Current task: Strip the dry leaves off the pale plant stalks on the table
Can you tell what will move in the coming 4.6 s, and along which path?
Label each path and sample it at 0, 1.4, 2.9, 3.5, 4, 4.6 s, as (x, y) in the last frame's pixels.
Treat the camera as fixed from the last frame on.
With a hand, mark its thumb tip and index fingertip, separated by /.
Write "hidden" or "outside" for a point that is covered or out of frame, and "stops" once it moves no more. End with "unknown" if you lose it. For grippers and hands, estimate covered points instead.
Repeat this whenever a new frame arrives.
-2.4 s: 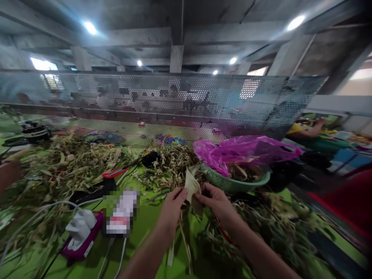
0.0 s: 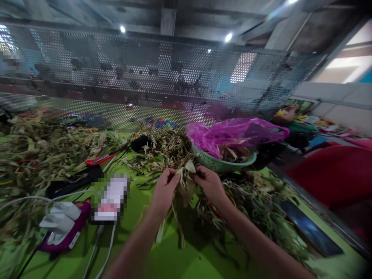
pale dried leafy stalk: (187, 175) (184, 173) (182, 169) (188, 173) (194, 180) (186, 171)
left hand: (180, 174)/(179, 178) (184, 181)/(184, 177) (183, 177)/(180, 171) (188, 185)/(192, 175) (193, 188)/(197, 186) (186, 178)/(188, 176)
right hand: (191, 174)/(193, 178) (186, 180)/(187, 181) (191, 176)/(192, 176) (186, 180)/(186, 177) (202, 166)/(201, 169) (212, 161)/(210, 154)

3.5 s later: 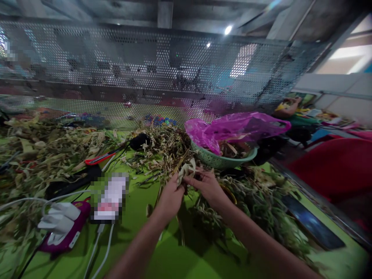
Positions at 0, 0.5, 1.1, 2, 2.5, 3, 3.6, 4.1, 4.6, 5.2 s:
pale dried leafy stalk: (187, 170) (194, 177) (185, 168) (195, 171) (192, 173) (193, 172) (206, 166) (195, 170) (192, 170) (195, 179)
left hand: (187, 182)/(192, 172) (192, 185)/(196, 183) (185, 176)/(187, 174) (191, 180)/(188, 170) (185, 180)/(183, 180) (184, 181)/(184, 182) (151, 160)/(147, 159) (186, 176)/(187, 175) (201, 189)/(202, 180) (197, 195)/(197, 189)
right hand: (185, 177)/(185, 174) (201, 162)/(200, 166) (212, 157)/(210, 151) (191, 176)/(189, 174) (189, 178)/(187, 177) (190, 181)/(187, 180) (202, 164)/(205, 165) (190, 173)/(191, 174) (186, 176)/(182, 171) (191, 175)/(186, 180)

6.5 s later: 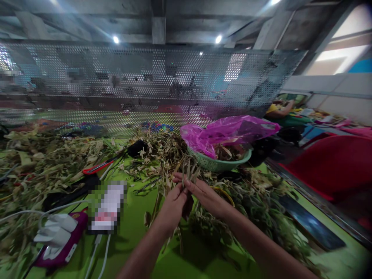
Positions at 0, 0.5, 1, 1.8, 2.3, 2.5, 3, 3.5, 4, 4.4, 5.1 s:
pale dried leafy stalk: (188, 177) (188, 179) (188, 181) (192, 184) (175, 185) (178, 185) (184, 191) (184, 188) (175, 190) (172, 193) (173, 197)
left hand: (190, 186)/(193, 192) (189, 186)/(188, 196) (193, 189)/(190, 202) (192, 185)/(196, 195) (169, 160)/(171, 165) (169, 161)/(171, 166) (180, 179)/(180, 186) (177, 178)/(180, 185) (165, 177)/(168, 183) (164, 178)/(166, 183) (156, 172)/(158, 178)
right hand: (185, 180)/(174, 173) (190, 174)/(187, 174) (188, 177)/(185, 176) (188, 180)/(192, 187) (180, 202)/(171, 183) (181, 198)/(173, 199) (191, 194)/(198, 201) (194, 191)/(203, 204) (183, 197)/(191, 212) (180, 199)/(189, 214) (183, 200)/(187, 213)

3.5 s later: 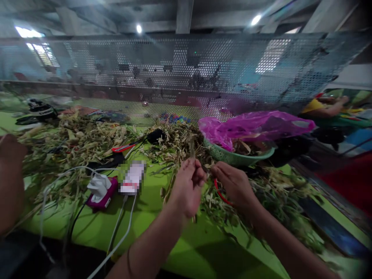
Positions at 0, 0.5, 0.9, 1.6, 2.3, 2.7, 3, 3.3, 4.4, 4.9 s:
pale dried leafy stalk: (201, 168) (192, 169) (189, 172) (189, 175) (185, 185) (186, 186) (186, 184) (189, 180) (189, 182) (189, 179)
left hand: (196, 158)/(197, 164) (185, 157)/(187, 162) (183, 158)/(184, 163) (176, 154)/(178, 158) (177, 155)/(178, 161) (179, 155)/(181, 161) (176, 155)/(178, 161) (175, 154)/(177, 160) (179, 155)/(181, 160) (175, 153)/(178, 158)
right hand: (209, 172)/(216, 185) (199, 176)/(204, 190) (196, 177)/(202, 191) (199, 178)/(201, 190) (193, 191)/(199, 203) (191, 189)/(199, 202) (192, 188)/(200, 203) (202, 176)/(198, 185) (195, 184)/(204, 198) (203, 176)/(196, 176)

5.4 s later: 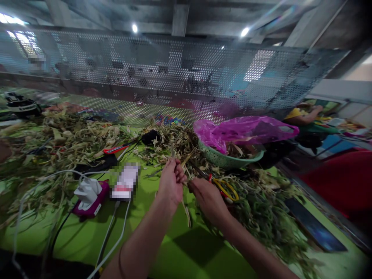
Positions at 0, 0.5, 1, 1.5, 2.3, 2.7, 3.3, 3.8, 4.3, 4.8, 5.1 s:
pale dried leafy stalk: (185, 177) (186, 179) (186, 185) (210, 180) (208, 181) (210, 178) (208, 180) (208, 177) (210, 178) (200, 176) (187, 185)
left hand: (176, 157)/(178, 164) (175, 157)/(177, 162) (181, 162)/(182, 168) (209, 181)/(207, 190) (207, 183)/(208, 190) (207, 182)/(208, 191) (207, 181)/(206, 187) (204, 181)/(203, 190) (209, 183)/(214, 187) (199, 171)/(199, 179) (180, 160)/(181, 165)
right hand: (191, 184)/(193, 195) (191, 184)/(188, 180) (190, 190)/(191, 198) (211, 176)/(205, 172) (211, 179)/(210, 182) (211, 178)/(210, 180) (210, 182)/(209, 180) (212, 179)/(211, 175) (209, 178)/(209, 178) (205, 179)/(201, 178) (191, 192)/(191, 197)

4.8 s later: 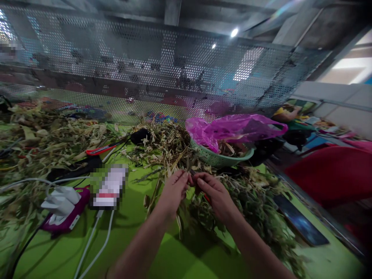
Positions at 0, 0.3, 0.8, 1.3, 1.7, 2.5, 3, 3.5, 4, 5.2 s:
pale dried leafy stalk: (191, 178) (178, 188) (182, 185) (193, 180) (200, 183) (175, 179) (190, 179) (185, 187) stops
left hand: (191, 172)/(191, 181) (170, 161)/(172, 167) (172, 163)/(173, 169) (193, 177)/(191, 186) (201, 183)/(199, 193) (169, 163)/(169, 166) (184, 170)/(185, 175) (176, 164)/(176, 171) stops
right hand: (197, 180)/(193, 180) (182, 196)/(183, 201) (187, 190)/(193, 203) (199, 179)/(193, 174) (200, 181)/(200, 181) (187, 188)/(181, 184) (198, 179)/(195, 182) (193, 189)/(193, 198) (191, 189)/(193, 201) (189, 188)/(199, 198)

